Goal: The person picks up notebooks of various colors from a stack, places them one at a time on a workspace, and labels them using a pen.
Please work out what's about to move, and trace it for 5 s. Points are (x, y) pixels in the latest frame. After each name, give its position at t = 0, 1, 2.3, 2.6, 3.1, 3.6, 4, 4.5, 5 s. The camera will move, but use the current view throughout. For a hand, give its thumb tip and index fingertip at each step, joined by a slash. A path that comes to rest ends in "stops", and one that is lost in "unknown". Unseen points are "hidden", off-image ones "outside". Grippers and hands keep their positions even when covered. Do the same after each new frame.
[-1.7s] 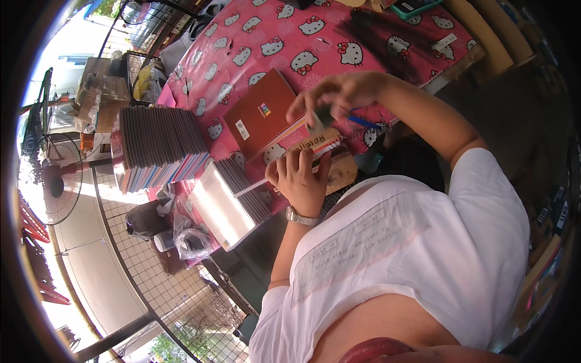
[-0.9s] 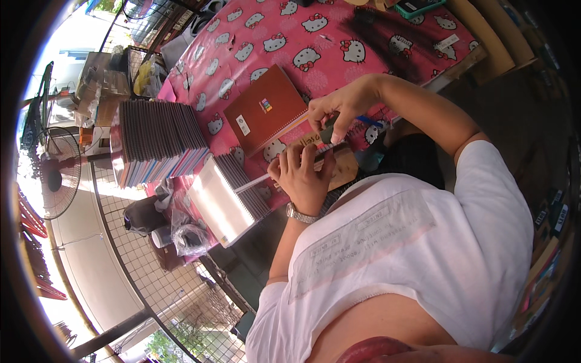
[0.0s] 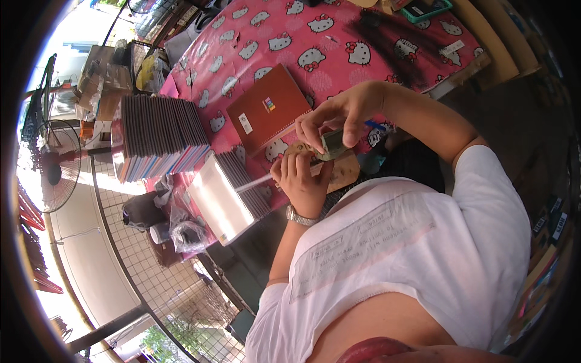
red spiral notebook: (271, 177) (298, 164) (317, 155) (318, 153) (317, 155) (317, 153) (312, 141) (315, 130) (317, 121)
dark green rubber pad: (333, 143) (299, 147) (292, 145) (295, 154) (293, 149) (289, 150) (338, 81) stops
blue-handled pliers: (374, 125) hidden hidden hidden hidden hidden hidden (366, 118) (283, 173)
left hand: (329, 157)/(313, 153) (303, 164)/(285, 159) (278, 175)/(270, 165) (276, 175)/(268, 166) (271, 174)/(263, 166) (268, 173)/(262, 165) (261, 163)/(256, 158) (259, 155)/(256, 150) (258, 161)/(255, 152)
right hand: (339, 158)/(320, 150) (312, 163)/(295, 162) (305, 160)/(291, 157) (305, 165)/(288, 161) (303, 152)/(287, 152) (297, 157)/(285, 152) (354, 102)/(347, 75) (355, 138)/(355, 89) (295, 186)/(276, 157)

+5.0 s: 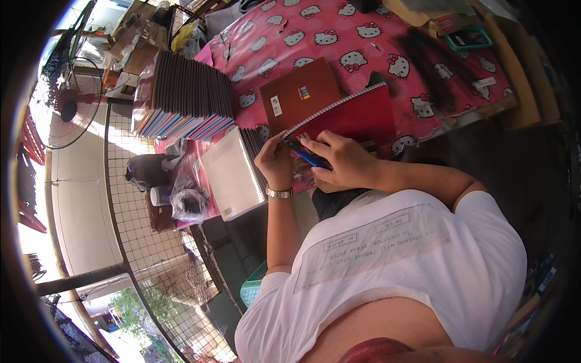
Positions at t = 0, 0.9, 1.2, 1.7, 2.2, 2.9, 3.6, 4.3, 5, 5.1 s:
red spiral notebook: (350, 118) (230, 176) (229, 176) (225, 170) stops
blue-handled pliers: (310, 157) (396, 120) stops
black spiral binding coil: hidden hidden hidden (432, 64) (434, 91) (355, 105) (340, 104) (341, 96) (338, 103) (332, 104)
left hand: (283, 142)/(282, 133) (217, 212)/(212, 210) (216, 214)/(213, 212) (313, 122)/(312, 112) (313, 120)/(317, 112) (310, 118)/(314, 110) (306, 114)/(312, 107) (317, 120)/(311, 103) (313, 111)/(312, 105) (312, 111)/(311, 105)
right hand: (316, 173)/(305, 141) (399, 96)/(399, 80) (418, 75)/(424, 68) (437, 54)/(436, 49) (429, 63)/(423, 55) (365, 104)/(356, 99) (339, 105)/(337, 104) (333, 84)/(329, 81) (342, 109)/(339, 110) (342, 111)/(340, 109)

